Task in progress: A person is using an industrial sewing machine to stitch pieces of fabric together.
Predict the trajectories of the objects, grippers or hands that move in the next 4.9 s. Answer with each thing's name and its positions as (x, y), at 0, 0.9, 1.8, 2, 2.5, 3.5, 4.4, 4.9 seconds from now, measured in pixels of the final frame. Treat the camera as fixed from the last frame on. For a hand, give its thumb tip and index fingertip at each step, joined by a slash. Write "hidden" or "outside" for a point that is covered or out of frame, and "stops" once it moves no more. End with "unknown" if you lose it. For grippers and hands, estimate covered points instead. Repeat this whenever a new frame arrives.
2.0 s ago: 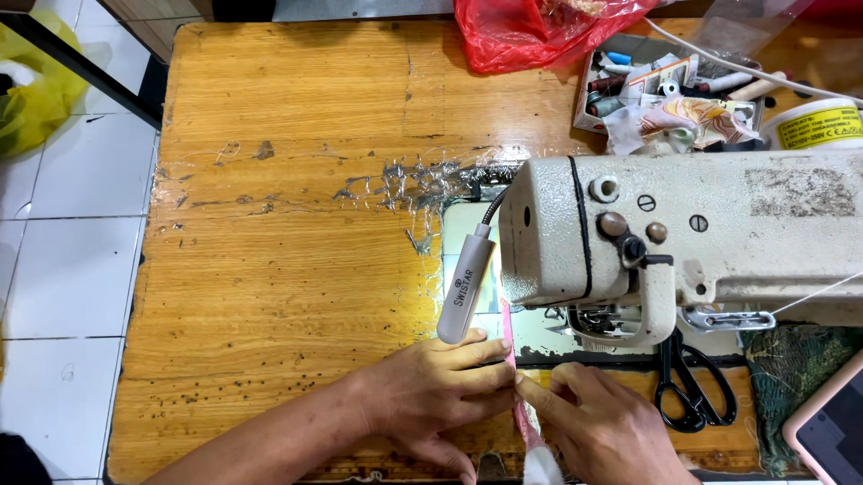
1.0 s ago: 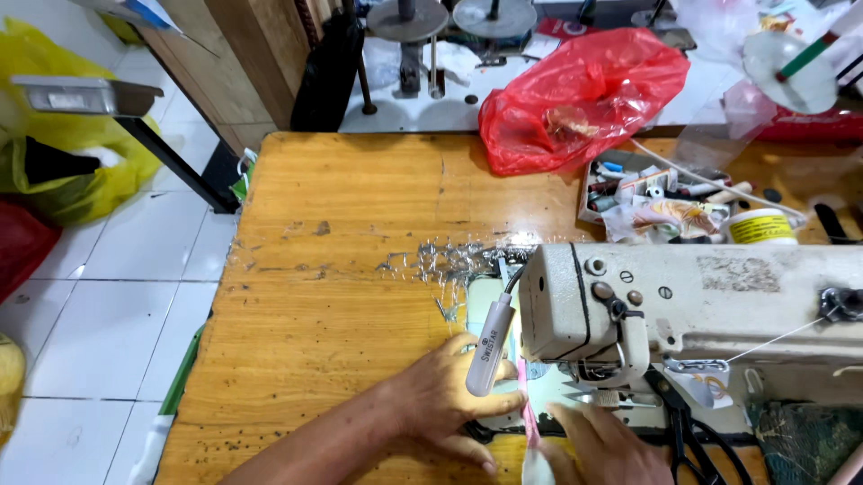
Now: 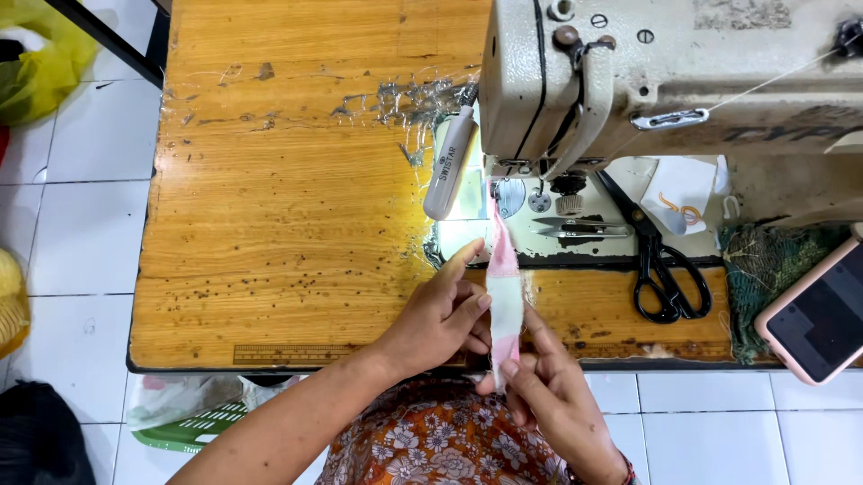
pink and white fabric strip: (504, 290) (503, 295) (492, 285) (492, 284) (494, 273) (498, 255) (499, 237) (491, 243)
left hand: (493, 299)/(486, 239) (508, 313)/(478, 235) (485, 329)/(495, 303) (473, 364)/(476, 286) (464, 376)/(492, 290) (467, 347)/(502, 276) (460, 292)/(494, 226) (461, 292)/(459, 259)
right hand: (504, 359)/(515, 295) (494, 353)/(522, 278) (499, 350)/(492, 290) (501, 353)/(493, 295) (504, 360)/(497, 300) (531, 306)/(505, 279) (542, 279)/(507, 238) (509, 289)/(513, 286)

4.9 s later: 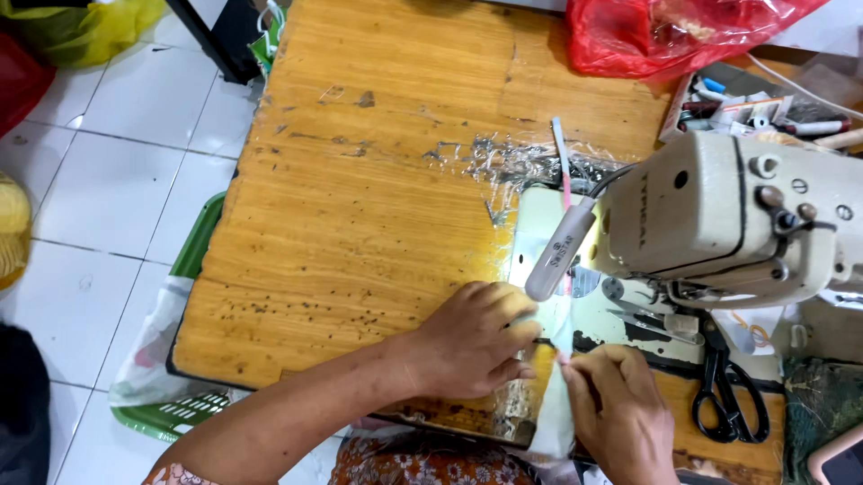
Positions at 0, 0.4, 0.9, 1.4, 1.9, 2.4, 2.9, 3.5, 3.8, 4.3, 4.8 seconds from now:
pink and white fabric strip: (562, 323) (573, 351) (558, 358) (550, 351) (560, 347) (562, 342) (568, 337) (568, 333) stops
small metal thread snips: (654, 325) (654, 325) (654, 325) (654, 325) (654, 325) (654, 325) (654, 325) (628, 318) (610, 305) (606, 307) (587, 340)
left hand: (536, 375)/(529, 333) (525, 358)/(543, 327) (563, 409)/(549, 313) (525, 422)/(530, 374) (517, 482)/(559, 381) (516, 469)/(559, 384) (521, 463)/(557, 383) stops
right hand: (567, 371)/(571, 368) (565, 428)/(591, 359) (548, 449)/(565, 375) (545, 449)/(548, 377) (546, 444)/(547, 384) (573, 358)/(581, 373) outside (607, 326)/(631, 337) (603, 310)/(614, 302) (599, 314)/(610, 295) (584, 345)/(602, 362)

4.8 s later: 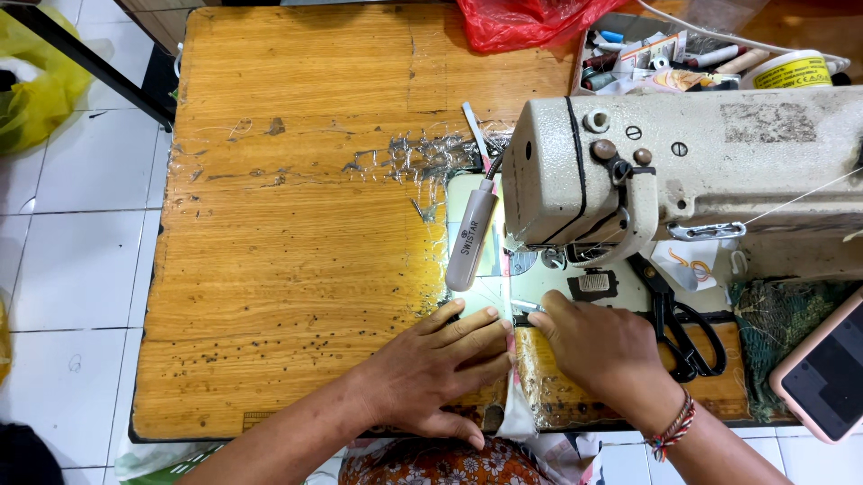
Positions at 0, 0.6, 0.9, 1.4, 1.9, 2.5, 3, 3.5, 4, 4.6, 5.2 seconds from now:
pink and white fabric strip: (507, 304) (507, 307) (506, 308) (504, 303) (505, 286) (505, 285) (508, 305) (522, 310) (512, 314) (522, 335) (512, 329)
small metal thread snips: (537, 309) (536, 350) (544, 365) (580, 281) stops
left hand: (483, 445)/(509, 357) (484, 448)/(508, 360) (480, 449)/(510, 362) (480, 441)/(509, 365) (484, 403)/(509, 332) (475, 359)/(505, 290) (499, 395)/(464, 342) (502, 404)/(469, 364) (500, 389)/(488, 383) outside (524, 377)/(502, 290)
right hand: (536, 314)/(561, 326) (531, 361)/(568, 366) (553, 375)/(583, 381) (543, 367)/(518, 348) (562, 344)/(521, 319) (553, 296)/(526, 273) (562, 345)/(564, 366) unknown

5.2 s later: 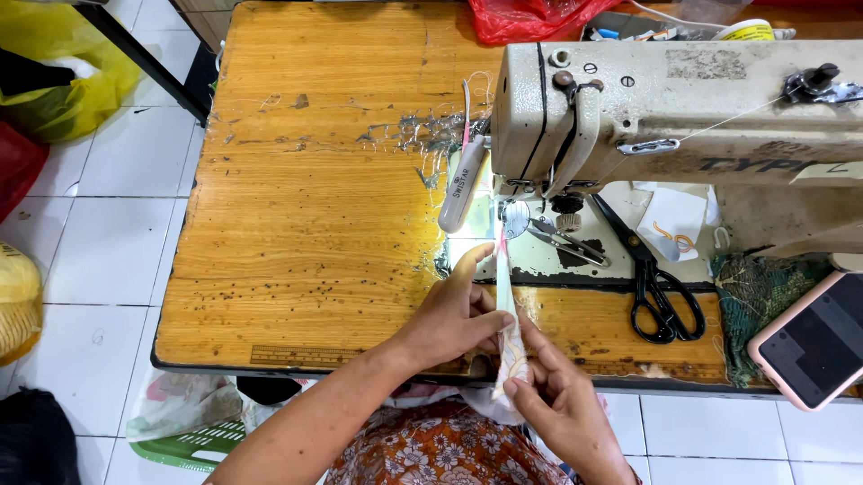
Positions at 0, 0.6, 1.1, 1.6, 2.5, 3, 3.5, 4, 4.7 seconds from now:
pink and white fabric strip: (504, 283) (497, 281) (497, 281) (504, 278) (504, 279) (506, 285) (506, 274) (504, 273) (503, 258)
left hand: (512, 321)/(497, 247) (504, 361)/(499, 273) (467, 401)/(494, 318) (458, 389)/(494, 314) (477, 398)/(499, 318) (469, 392)/(484, 315) (469, 403)/(502, 312) (472, 397)/(500, 315) (483, 384)/(504, 311)
right hand: (507, 383)/(520, 313) (503, 386)/(497, 321) (509, 397)/(497, 336) (515, 392)/(501, 340) (522, 394)/(518, 323) (514, 398)/(515, 324) (523, 394)/(509, 328) (526, 368)/(516, 344) (565, 246)/(580, 237)

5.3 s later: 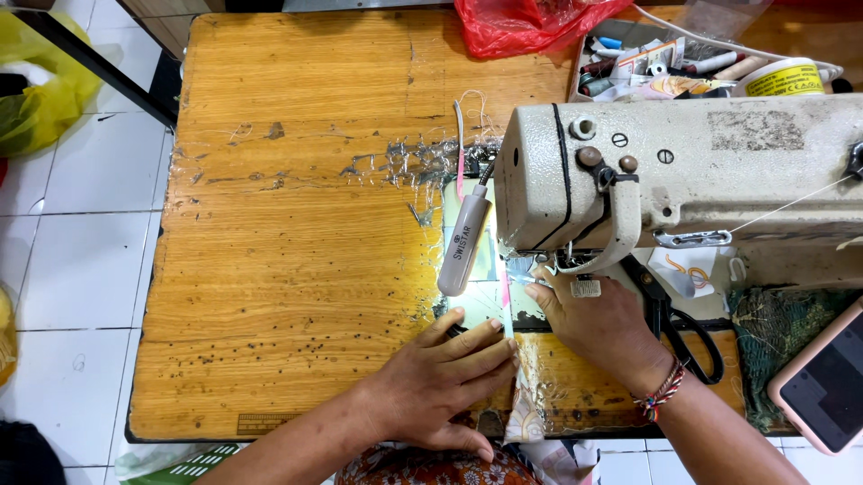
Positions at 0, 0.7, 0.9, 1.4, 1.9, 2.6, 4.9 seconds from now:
pink and white fabric strip: (506, 307) (507, 308) (506, 309) (505, 310) (502, 306) (504, 299) (487, 293)
small metal thread snips: (537, 279) (530, 290) (528, 306) (541, 364) (612, 346) stops
left hand: (493, 458)/(513, 364) (493, 456)/(513, 365) (495, 454)/(515, 364) (488, 459)/(514, 366) (485, 453)/(509, 363) (480, 379)/(502, 299) (362, 287)/(367, 281)
right hand: (533, 291)/(543, 269) (528, 303)/(542, 285) (529, 319)/(544, 312) (552, 378)/(561, 367) (551, 373)/(519, 358) (556, 320)/(511, 294) unknown

